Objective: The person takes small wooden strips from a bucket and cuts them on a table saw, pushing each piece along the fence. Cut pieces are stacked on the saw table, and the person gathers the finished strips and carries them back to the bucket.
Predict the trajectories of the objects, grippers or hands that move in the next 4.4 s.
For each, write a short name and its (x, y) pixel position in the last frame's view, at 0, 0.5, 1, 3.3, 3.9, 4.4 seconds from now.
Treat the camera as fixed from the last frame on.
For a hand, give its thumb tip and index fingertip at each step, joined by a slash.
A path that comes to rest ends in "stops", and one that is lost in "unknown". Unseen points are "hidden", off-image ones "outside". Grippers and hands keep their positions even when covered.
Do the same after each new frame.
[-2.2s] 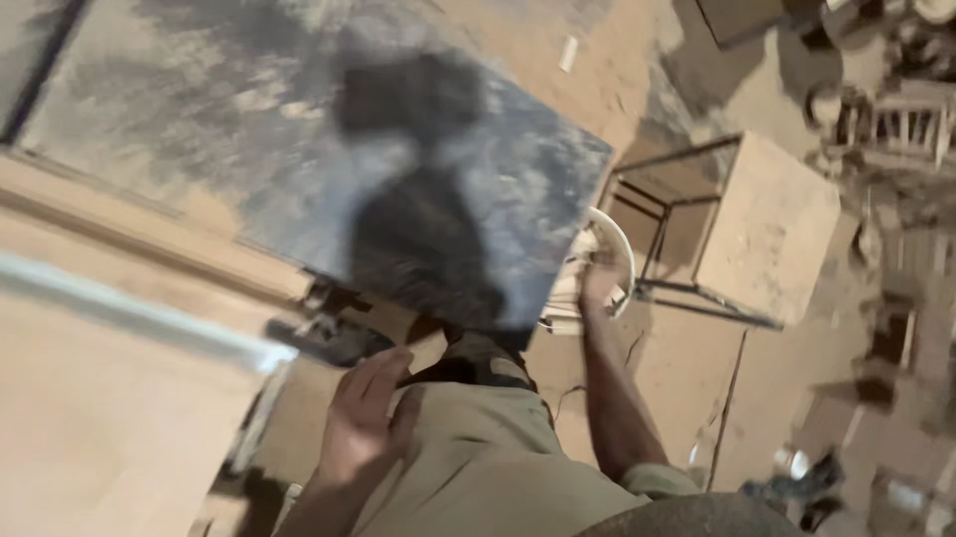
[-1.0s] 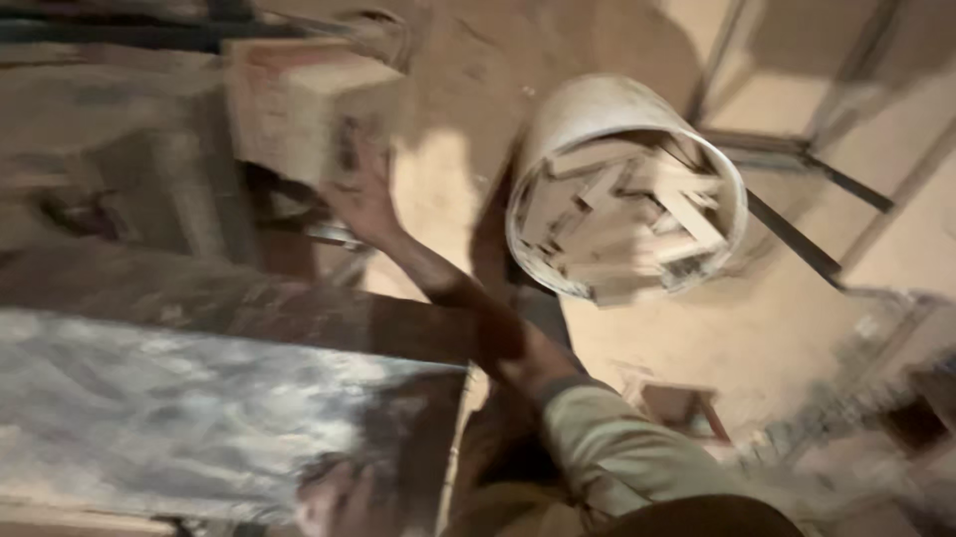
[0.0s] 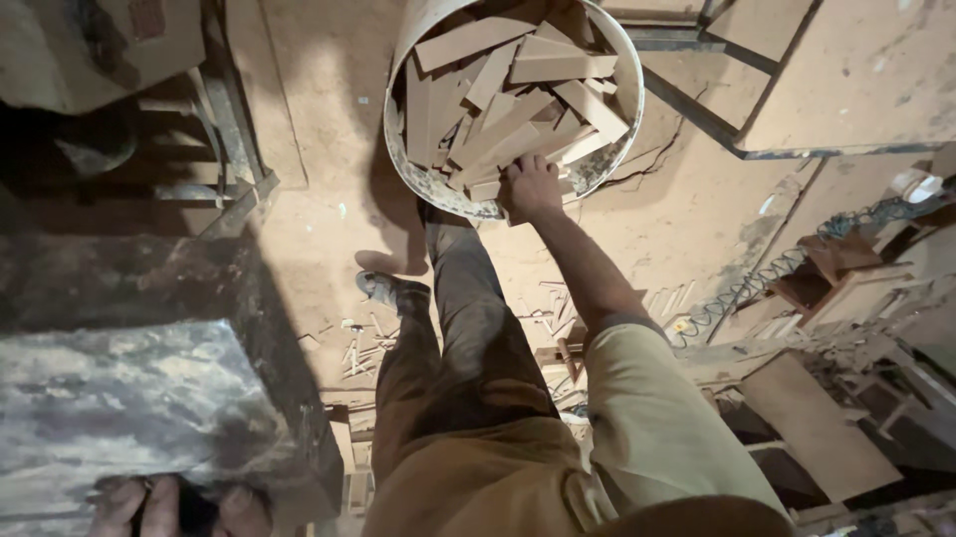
bundle of wooden strips: hidden hidden hidden (545, 167) (534, 203) (221, 493)
left hand: (228, 468)/(216, 474) (253, 478)/(217, 483) (237, 473)/(170, 472) (234, 501)/(216, 492) (250, 401)/(179, 388) outside/(175, 536)
right hand: (506, 189)/(511, 167) (501, 192)/(504, 160) (493, 177)/(485, 136) (529, 177)/(525, 152) (534, 226)/(528, 178) (274, 491)/(161, 427)

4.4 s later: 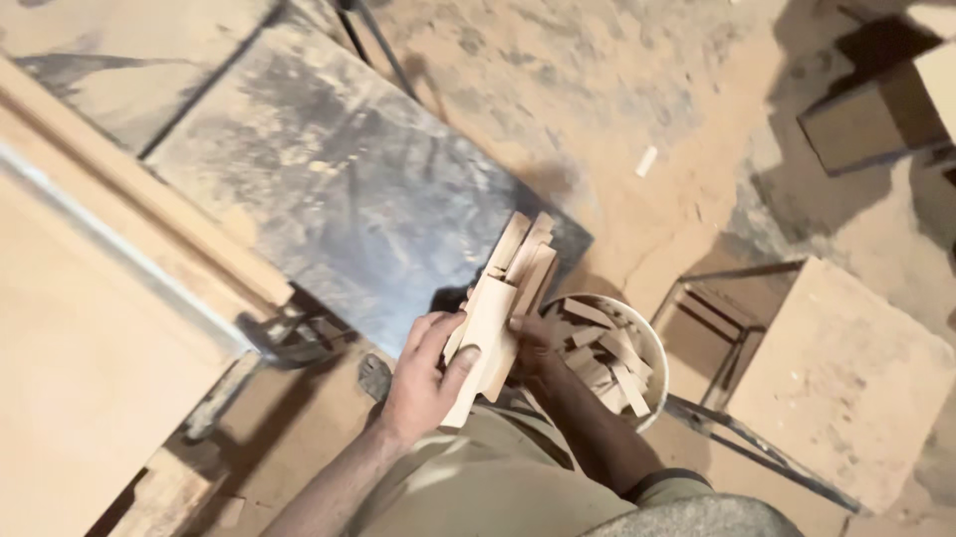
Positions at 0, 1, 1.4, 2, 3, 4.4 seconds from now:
bundle of wooden strips: (500, 306) (488, 214) (410, 221) (423, 243) (425, 252) (418, 236)
pale wooden strip: hidden (184, 329) (213, 291) (191, 278) (89, 199) outside
left hand: (469, 351)/(459, 314) (221, 332)/(202, 319) (237, 287)/(217, 278) (235, 274)/(205, 254) (143, 207)/(115, 187) (404, 266)/(365, 242)
right hand: (512, 324)/(481, 283) (466, 244)/(492, 213) (421, 255)/(422, 206) (440, 285)/(444, 228) (433, 294)/(442, 234) (457, 206)/(470, 206)

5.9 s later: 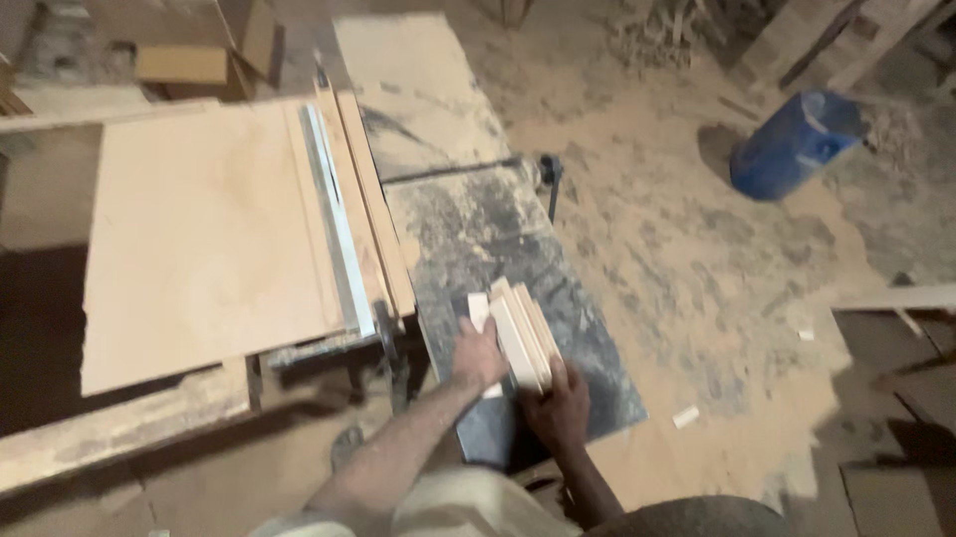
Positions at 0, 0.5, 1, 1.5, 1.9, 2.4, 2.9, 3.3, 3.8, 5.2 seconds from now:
bundle of wooden strips: (524, 337) (505, 326) (508, 327) (507, 335) (514, 354) (516, 341) (516, 315) (512, 308) (510, 304) (519, 307)
pale wooden strip: (484, 343) (335, 295) (350, 282) (332, 219) (323, 177) (311, 143) (299, 105) (299, 105) hidden hidden
pale wooden strip: hidden hidden hidden hidden hidden hidden hidden (366, 261) (353, 286) (319, 297)
left hand: (502, 356)/(485, 316) (353, 313)/(323, 282) (359, 295)/(346, 276) (343, 252)/(338, 229) (331, 213)/(326, 191) (352, 139)/(345, 131) (515, 334)/(510, 336) (361, 272)/(347, 249) (355, 291)/(348, 284) (351, 315)/(323, 298)
right hand: (526, 385)/(554, 353) (511, 363)/(522, 341) (511, 361)/(520, 342) (512, 368)/(522, 346) (523, 384)/(531, 359) (514, 377)/(529, 355) (505, 358)/(522, 327) (510, 348)/(516, 329) (507, 340)/(517, 323) (520, 345)/(534, 330)

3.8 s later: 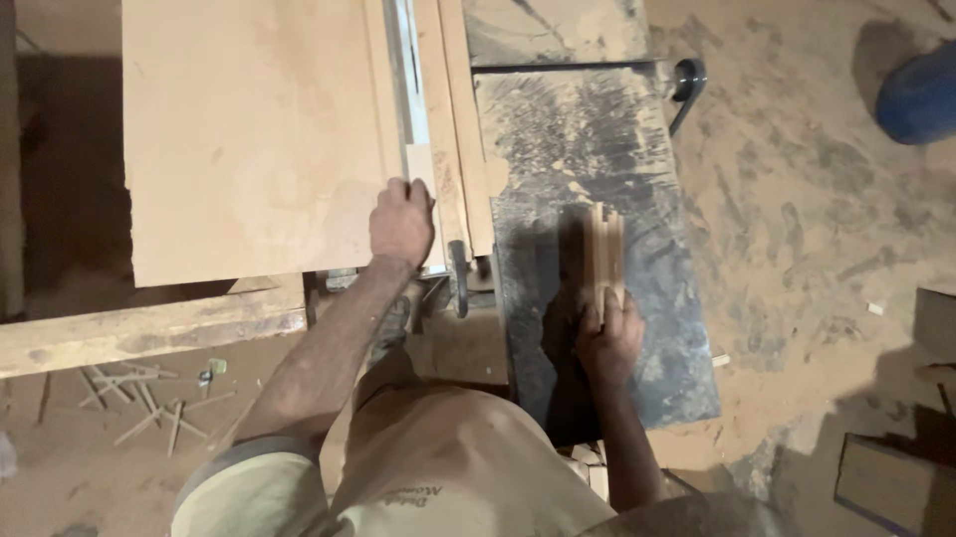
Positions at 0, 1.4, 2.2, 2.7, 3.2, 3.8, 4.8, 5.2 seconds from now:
bundle of wooden strips: (603, 264) (610, 263) (607, 264) (611, 263) (607, 277) (600, 291) (545, 287) (588, 285)
pale wooden strip: (426, 206) (387, 214) (426, 210) (427, 204) (417, 125) outside outside outside
brown wooden strip: hidden hidden hidden hidden hidden hidden (515, 282) (403, 227)
left hand: (424, 206)/(417, 194) (418, 234)/(387, 206) (419, 210)/(427, 194) (431, 210)/(424, 183) (413, 145)/(416, 115) outside (518, 301)/(518, 251) (416, 223)/(393, 190)
right hand: (590, 303)/(607, 288) (600, 308)/(620, 294) (600, 300)/(617, 286) (601, 309)/(623, 291) (600, 321)/(622, 307) (588, 329)/(614, 310) (526, 359)/(559, 326) (574, 331)/(595, 311)

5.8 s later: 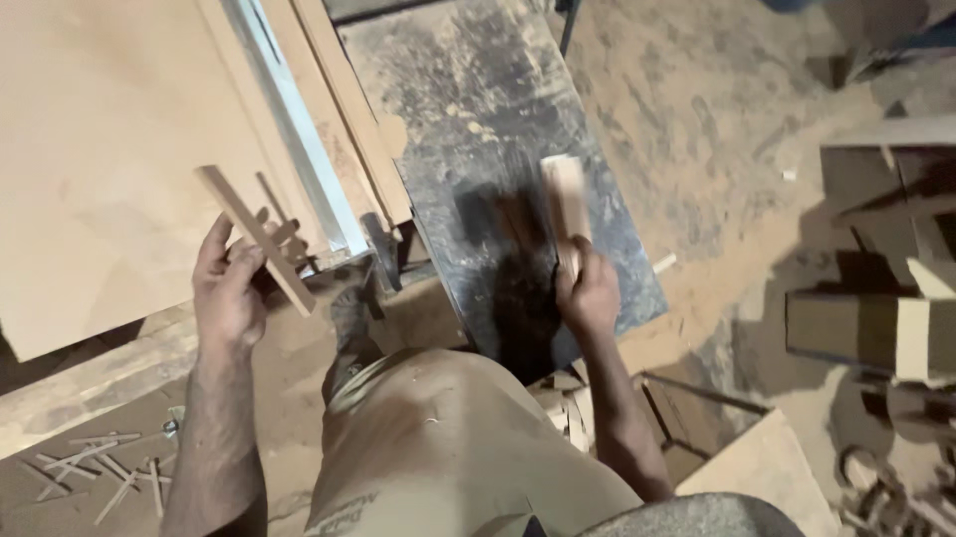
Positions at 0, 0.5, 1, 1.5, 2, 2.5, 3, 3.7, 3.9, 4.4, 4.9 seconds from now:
bundle of wooden strips: (566, 213) (454, 292) (532, 236) (533, 246) (540, 264) (539, 270) (487, 222) (529, 249) (529, 249) (536, 263) (546, 283)
brown wooden strip: (257, 240) (286, 244) (341, 187) (322, 156) (288, 89) outside outside outside outside hidden hidden
pale wooden strip: hidden hidden hidden hidden hidden hidden hidden (313, 192) (327, 188) (309, 146) (257, 37)
left hand: (254, 246)/(238, 211) (277, 247)/(274, 214) (343, 190)/(334, 175) (317, 161)/(306, 129) (278, 90)/(268, 54) outside (388, 182)/(406, 167) (321, 192)/(301, 166) (333, 184)/(324, 170) (324, 153)/(311, 130) (280, 72)/(267, 44)
right hand: (566, 270)/(581, 243) (494, 331)/(485, 309) (535, 277)/(549, 255) (535, 290)/(547, 269) (542, 305)/(555, 284) (540, 314)/(556, 288) (478, 279)/(490, 252) (531, 292)/(542, 269) (530, 292)/(542, 270) (534, 306)/(548, 282) (543, 319)/(556, 296)

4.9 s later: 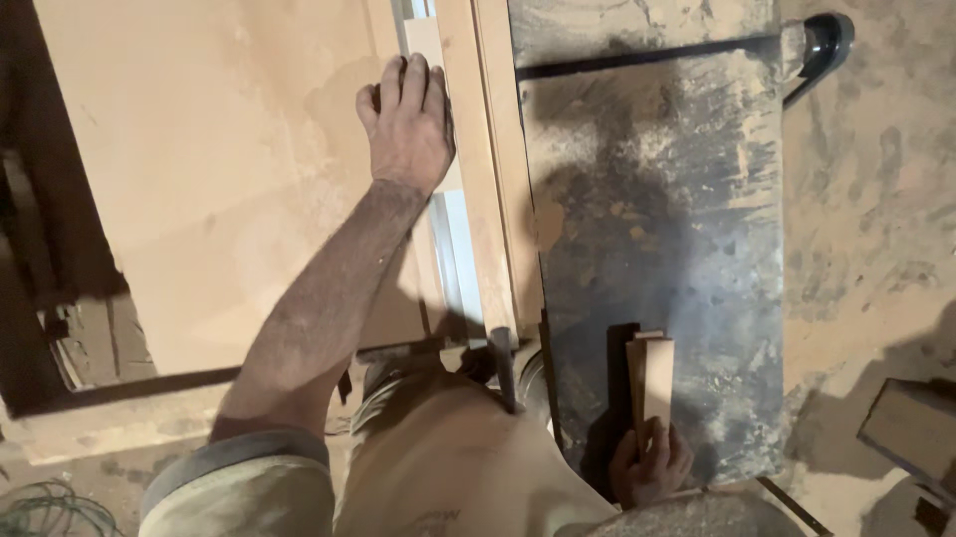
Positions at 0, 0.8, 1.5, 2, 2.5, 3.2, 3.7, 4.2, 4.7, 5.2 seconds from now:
bundle of wooden strips: (651, 394) (651, 390) (642, 377) (631, 370) (630, 376) (627, 397) (606, 344) (647, 391) (634, 382) (629, 387)
pale wooden strip: (433, 104) outside outside hidden hidden hidden hidden hidden hidden hidden
brown wooden strip: hidden hidden (428, 284) (460, 261) (442, 173) outside outside outside outside hidden
brown wooden strip: hidden hidden hidden hidden hidden hidden hidden (446, 280) (459, 254) (437, 159)
right hand: (635, 430)/(659, 418) (631, 429)/(644, 406) (627, 414)/(649, 399) (614, 410)/(633, 395) (611, 422)/(635, 406) (613, 439)/(638, 425) (586, 402)/(592, 372) (631, 432)/(654, 416) (619, 424)/(638, 410) (613, 430)/(632, 417)

